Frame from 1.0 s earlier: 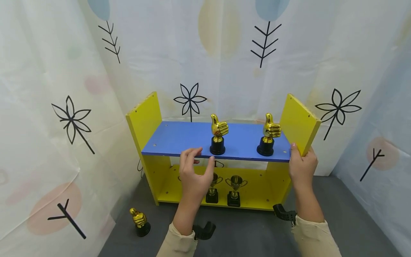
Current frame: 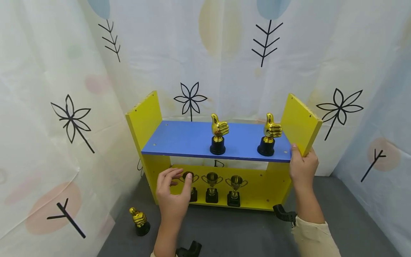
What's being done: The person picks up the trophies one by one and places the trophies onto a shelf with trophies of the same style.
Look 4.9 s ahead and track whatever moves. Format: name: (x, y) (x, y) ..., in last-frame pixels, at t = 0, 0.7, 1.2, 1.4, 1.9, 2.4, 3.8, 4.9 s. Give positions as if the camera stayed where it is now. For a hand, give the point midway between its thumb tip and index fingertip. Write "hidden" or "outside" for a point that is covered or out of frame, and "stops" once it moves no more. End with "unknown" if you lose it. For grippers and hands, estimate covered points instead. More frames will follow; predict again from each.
left hand: (187, 174) (151, 191) (135, 200) (131, 203) (128, 206) (132, 208) (136, 214) (138, 214)

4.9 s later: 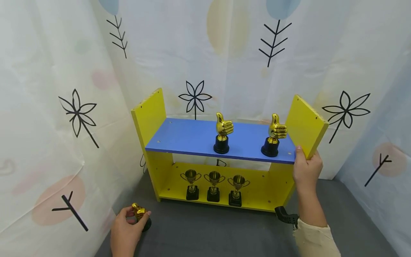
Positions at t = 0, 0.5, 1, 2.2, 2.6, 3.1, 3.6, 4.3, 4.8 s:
gold thumbs-up trophy with black base: (141, 215) (142, 215) (142, 215) (142, 215) (143, 213) (144, 212) (143, 210) (145, 208) (147, 206)
left hand: (140, 209) (140, 211) (141, 212) (141, 213) (141, 212) (143, 209) (143, 206) (144, 204) (146, 202)

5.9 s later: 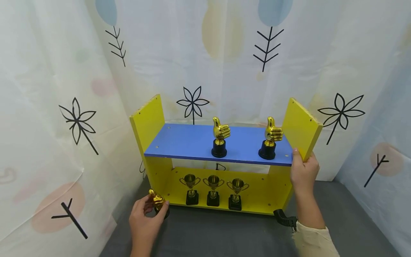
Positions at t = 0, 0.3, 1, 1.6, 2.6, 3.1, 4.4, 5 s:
gold thumbs-up trophy with black base: (159, 203) (164, 200) (168, 198) (170, 195) (172, 193) (174, 192) (177, 183) (177, 179)
left hand: (159, 200) (164, 196) (169, 194) (171, 192) (173, 190) (175, 189) (178, 180) (179, 176)

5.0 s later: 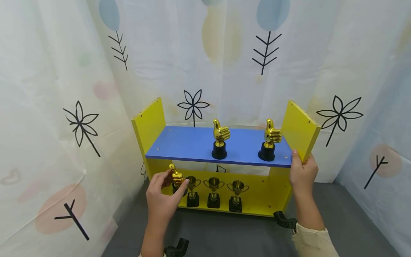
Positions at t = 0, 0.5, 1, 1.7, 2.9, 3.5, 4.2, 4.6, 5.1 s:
gold thumbs-up trophy with black base: (178, 180) (179, 177) (180, 175) (181, 170) (184, 161) (187, 158) (190, 153) (191, 151) (192, 147)
left hand: (179, 177) (181, 175) (182, 172) (183, 167) (186, 159) (188, 155) (193, 149) (193, 147) (194, 143)

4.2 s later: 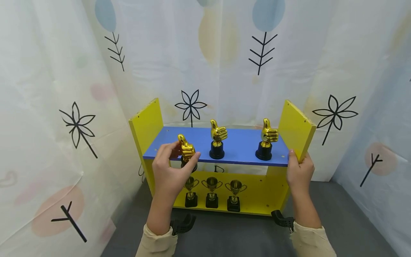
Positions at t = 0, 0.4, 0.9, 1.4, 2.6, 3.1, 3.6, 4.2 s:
gold thumbs-up trophy with black base: (187, 153) (188, 151) (189, 147) (189, 142) (189, 139) stops
left hand: (190, 149) (191, 147) (192, 144) (192, 139) (191, 136) (190, 135) (189, 135) (189, 138)

